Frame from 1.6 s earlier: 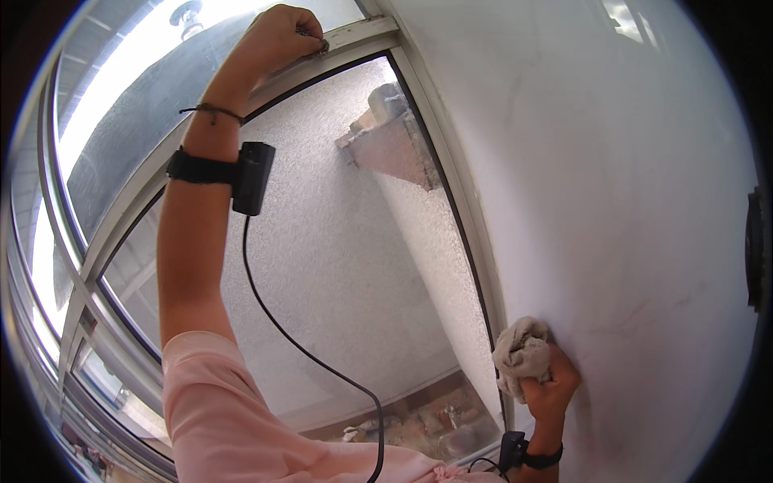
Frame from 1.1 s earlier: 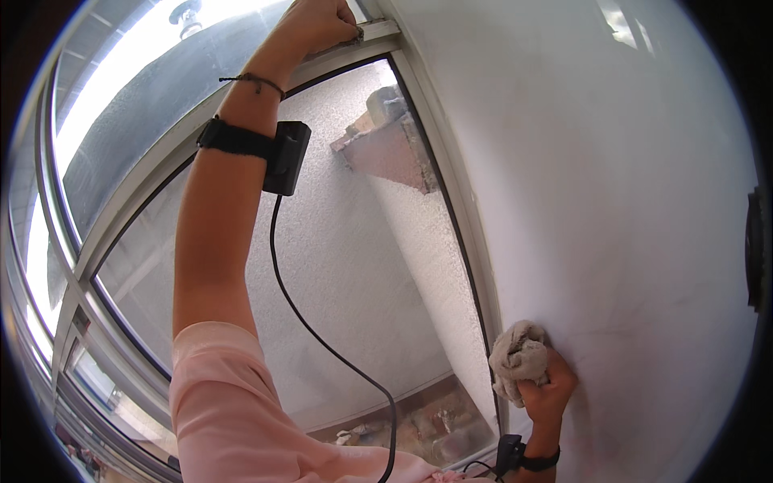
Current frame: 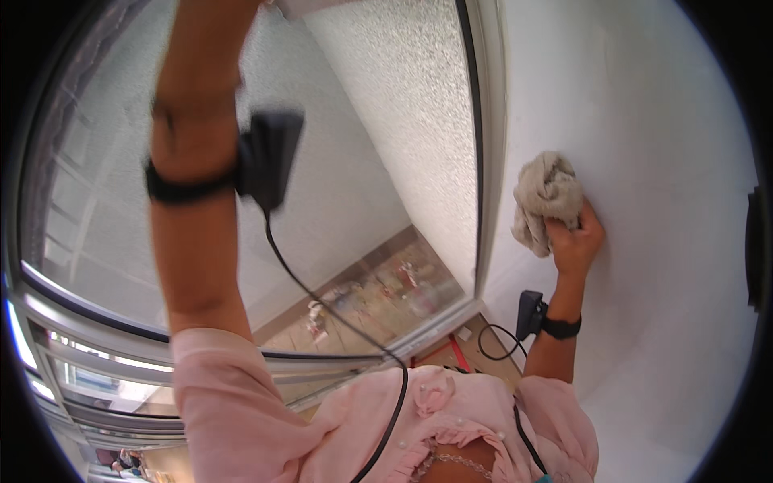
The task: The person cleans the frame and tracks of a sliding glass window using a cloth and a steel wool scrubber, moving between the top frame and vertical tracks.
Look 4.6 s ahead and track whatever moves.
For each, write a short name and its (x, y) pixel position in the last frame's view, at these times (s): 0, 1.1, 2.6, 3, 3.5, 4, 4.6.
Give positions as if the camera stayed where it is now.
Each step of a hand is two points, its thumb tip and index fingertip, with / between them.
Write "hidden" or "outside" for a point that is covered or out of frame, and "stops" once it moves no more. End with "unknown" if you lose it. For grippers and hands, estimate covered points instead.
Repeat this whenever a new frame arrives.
gray-beige cleaning cloth: (546, 199) (445, 220) (229, 359) (229, 359) (227, 365) (228, 359) (227, 355)
left hand: outside (457, 247)/(422, 216) (239, 329)/(204, 368) (243, 327)/(209, 362) (234, 335)/(204, 363) (235, 330)/(204, 361) (229, 331)/(201, 354)
right hand: (550, 212)/(558, 191) (486, 255)/(479, 247) unknown

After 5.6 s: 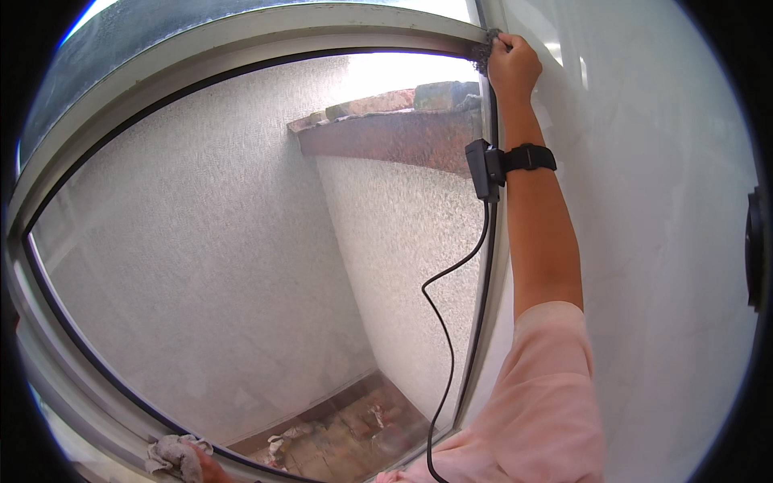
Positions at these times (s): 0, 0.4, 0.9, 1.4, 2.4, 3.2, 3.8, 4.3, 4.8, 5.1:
steel wool scrubber: (484, 52) (484, 54) (457, 49) (397, 40) (390, 40) (369, 45) (344, 33) (378, 23) (415, 29) (267, 34)
right hand: (492, 37)/(494, 35) (484, 35)/(487, 33) (451, 31)/(455, 23) (394, 20)/(391, 14) (394, 35)/(367, 19) (365, 17)/(345, 4) (298, 12)/(299, 10) (338, 10)/(337, 5) (376, 13)/(378, 13) (291, 37)/(284, 12)

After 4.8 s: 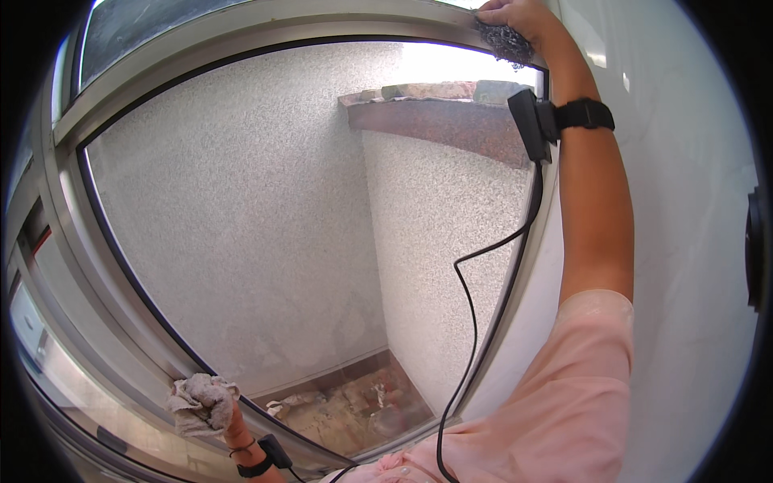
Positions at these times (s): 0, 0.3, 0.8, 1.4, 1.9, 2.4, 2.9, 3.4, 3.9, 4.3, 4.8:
steel wool scrubber: (504, 40) (393, 13) (422, 25) (497, 41) (492, 51) (478, 38) (450, 28) (488, 39) (468, 31) (497, 53) (473, 64)
right hand: (476, 19)/(475, 18) (415, 22)/outside (461, 38)/(452, 9) (507, 55)/(509, 30) (490, 23)/(486, 10) (450, 6)/(444, 2) outside (460, 11)/(452, 9) (430, 6)/(422, 6) (485, 18)/(491, 15) (471, 27)/(477, 25)

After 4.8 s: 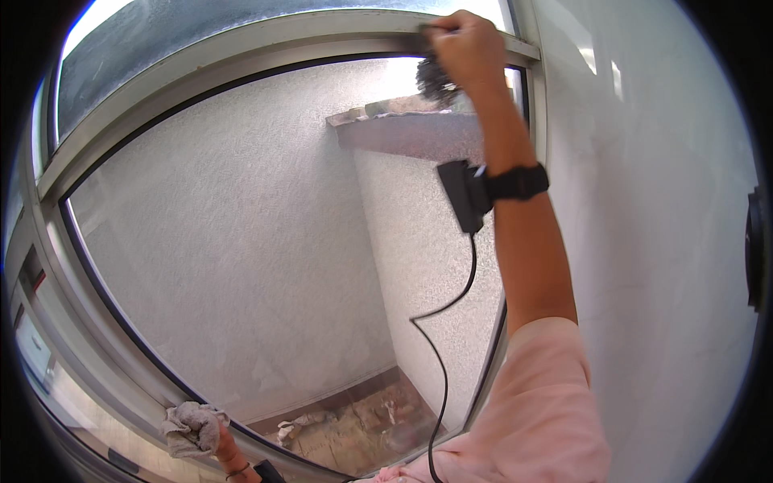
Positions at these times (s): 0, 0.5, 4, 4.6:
gray-beige cleaning cloth: (193, 430) (193, 431) (193, 451) (193, 437)
steel wool scrubber: (435, 72) (501, 62) hidden (376, 16)
left hand: (200, 412)/(171, 415) (200, 415)/(169, 419) (206, 429)/(194, 423) (201, 418)/(182, 416)
right hand: (427, 32)/(435, 28) (472, 35)/(475, 34) unknown

